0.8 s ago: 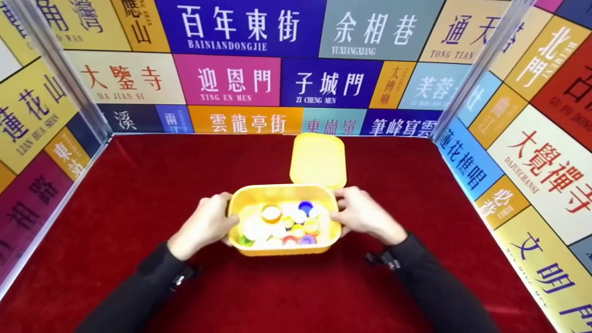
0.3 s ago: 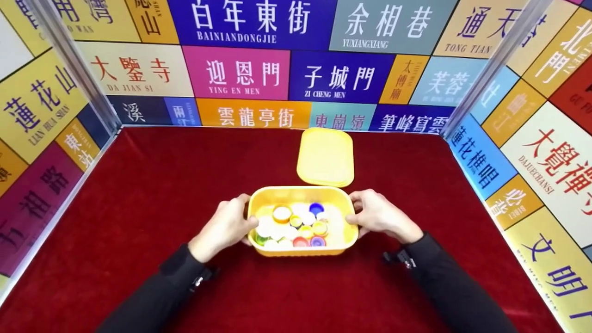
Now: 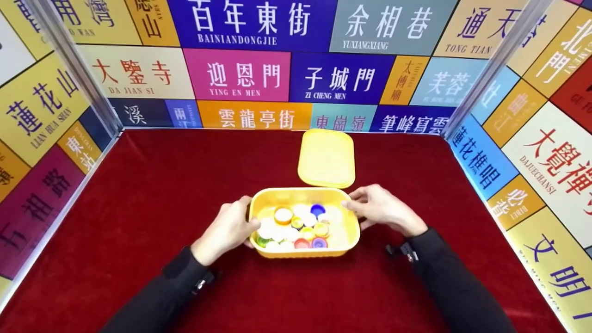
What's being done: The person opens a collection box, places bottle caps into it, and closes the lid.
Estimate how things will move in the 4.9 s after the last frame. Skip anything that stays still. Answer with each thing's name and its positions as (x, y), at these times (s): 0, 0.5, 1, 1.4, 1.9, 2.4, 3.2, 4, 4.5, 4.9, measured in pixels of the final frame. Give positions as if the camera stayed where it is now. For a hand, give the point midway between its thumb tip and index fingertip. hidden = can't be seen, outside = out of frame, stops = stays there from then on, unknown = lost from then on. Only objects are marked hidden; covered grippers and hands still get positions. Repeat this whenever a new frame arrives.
yellow plastic lid: (327, 159) (327, 159) (325, 159) (326, 158) (333, 149) (334, 151) (314, 157) (309, 147) (315, 180) (318, 183)
left hand: (262, 208) (264, 209) (264, 209) (264, 209) (264, 209) (263, 207) (294, 185) (271, 177) (275, 184) (274, 173)
right hand: (350, 199) (352, 167) (351, 169) (352, 172) (357, 160) (361, 166) (343, 179) (362, 157) (366, 169) (367, 172)

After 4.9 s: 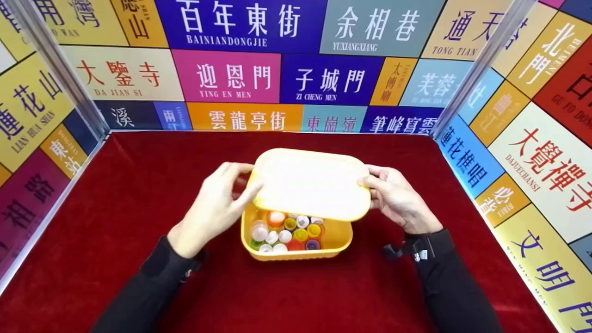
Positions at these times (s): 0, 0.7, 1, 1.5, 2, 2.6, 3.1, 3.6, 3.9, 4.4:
yellow plastic lid: (310, 184) (297, 214) (296, 218) stops
left hand: (266, 175) (255, 199) (254, 201) (256, 204) (257, 208) (256, 206) (280, 198) (297, 207) stops
right hand: (358, 172) (344, 191) (342, 196) (341, 199) (339, 201) (338, 201) (332, 195) (317, 203) stops

